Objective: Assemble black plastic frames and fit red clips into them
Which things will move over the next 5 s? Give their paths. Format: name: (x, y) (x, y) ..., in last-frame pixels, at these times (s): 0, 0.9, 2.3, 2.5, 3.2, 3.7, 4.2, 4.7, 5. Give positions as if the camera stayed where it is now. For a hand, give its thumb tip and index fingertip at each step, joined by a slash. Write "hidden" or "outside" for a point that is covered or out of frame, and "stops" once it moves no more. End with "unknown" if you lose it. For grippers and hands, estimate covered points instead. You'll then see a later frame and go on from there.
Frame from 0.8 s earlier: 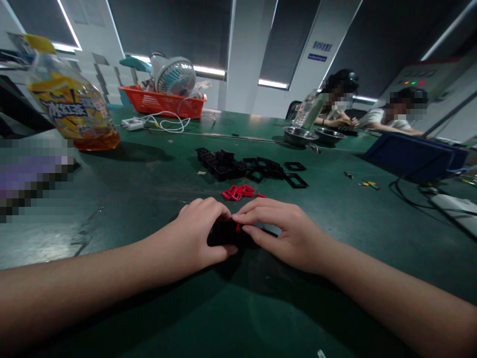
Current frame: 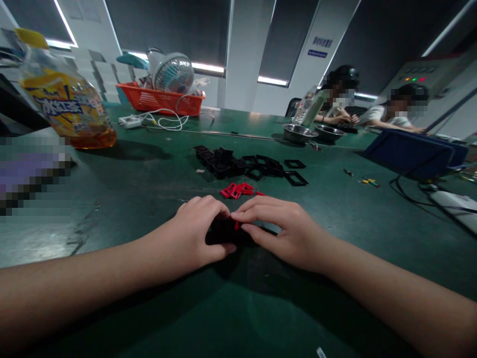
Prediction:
right hand: (247, 227)/(232, 224) (247, 227)/(232, 226) (244, 236)/(232, 229) (243, 235)/(231, 229) (244, 236)/(231, 228) (243, 235)/(231, 227) (244, 236)/(231, 228) (243, 236)/(230, 229) (244, 243)/(231, 229)

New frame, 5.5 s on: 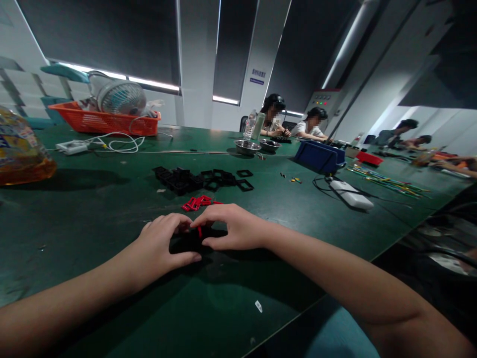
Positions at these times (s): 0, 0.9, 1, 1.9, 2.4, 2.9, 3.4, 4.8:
black plastic assembly with red clip: (198, 235) (274, 179) (274, 180) (259, 182) stops
left hand: (198, 252)/(192, 228) (197, 247)/(191, 221) (197, 247)/(191, 221) (198, 248)/(192, 220) (200, 249)/(192, 217) (201, 250)/(193, 218) (201, 249)/(194, 217) (189, 219)/(188, 211)
right hand: (205, 242)/(190, 232) (273, 178)/(275, 176) (273, 178)/(276, 174) (255, 182)/(258, 181) (253, 182)/(258, 181) (253, 182)/(257, 182) (254, 182)/(257, 182) (257, 174)/(260, 170)

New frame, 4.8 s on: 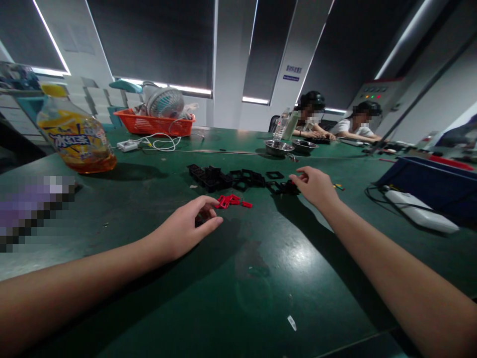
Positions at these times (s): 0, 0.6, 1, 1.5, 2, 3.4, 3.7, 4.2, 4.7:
black plastic housing block: hidden hidden (210, 175) (203, 199) (195, 213) (198, 222) stops
left hand: (222, 217)/(219, 209) (213, 175)/(212, 161) (218, 176)/(217, 166) (204, 207)/(213, 190) (203, 220)/(206, 209) (203, 233)/(210, 207) (204, 234)/(211, 208) (204, 228)/(215, 216) (203, 231)/(214, 217)
right hand: (291, 177)/(294, 173) (273, 189)/(271, 187) (274, 192)/(272, 191) (274, 193)/(271, 191) (274, 192)/(271, 192) (282, 185)/(275, 185) (279, 192)/(273, 195) (279, 193)/(273, 197) (282, 194)/(270, 193)

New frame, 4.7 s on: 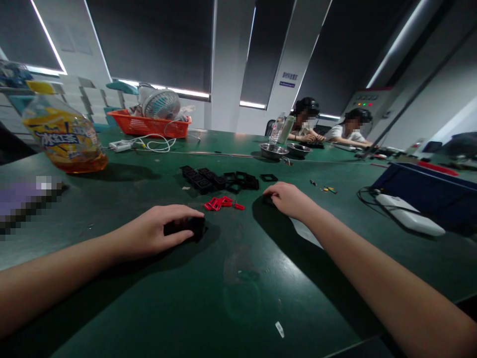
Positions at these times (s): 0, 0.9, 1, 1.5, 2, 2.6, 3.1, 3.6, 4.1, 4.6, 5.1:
black plastic housing block: (186, 227) (184, 232) (183, 234) (185, 231) (187, 231) (188, 236) (193, 239) (198, 241) (198, 244) stops
flat black plastic frame: (268, 198) (267, 201) (267, 201) (261, 207) (256, 214) (253, 217) (245, 220) (242, 222) (237, 226) (233, 226) (231, 226)
left hand: (191, 233)/(204, 219) (193, 240)/(205, 226) (191, 240)/(206, 226) (197, 242)/(193, 229) (199, 241)/(185, 232) (192, 242)/(195, 232) (201, 248)/(196, 240) (204, 254)/(199, 243) (202, 254)/(203, 243) stops
right hand: (274, 196)/(263, 195) (276, 197)/(263, 196) (275, 197)/(263, 197) (264, 202)/(259, 203) (254, 210)/(253, 211) (256, 225)/(249, 213) (247, 229)/(238, 216) (244, 231)/(234, 217) (238, 236)/(227, 219) (234, 237)/(223, 219) (235, 239)/(223, 217)

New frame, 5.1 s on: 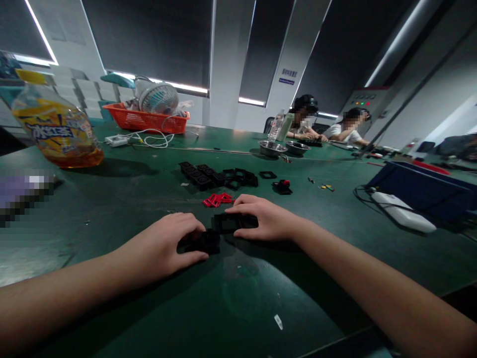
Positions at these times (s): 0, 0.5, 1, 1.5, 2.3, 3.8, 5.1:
black plastic housing block: (200, 242) (200, 242) (201, 239) (202, 238) (203, 237) (204, 232) (203, 229)
flat black plastic frame: (231, 223) (231, 223) (229, 223) (228, 222) (226, 222) (226, 218) (217, 223)
left hand: (203, 252)/(202, 242) (202, 252)/(202, 242) (202, 250)/(201, 241) (203, 248)/(201, 239) (205, 247)/(202, 238) (208, 239)/(203, 234) (207, 234)/(207, 219)
right hand: (235, 235)/(223, 214) (235, 233)/(223, 216) (232, 232)/(221, 217) (230, 231)/(220, 216) (229, 232)/(221, 216) (229, 226)/(223, 214) (220, 234)/(210, 216)

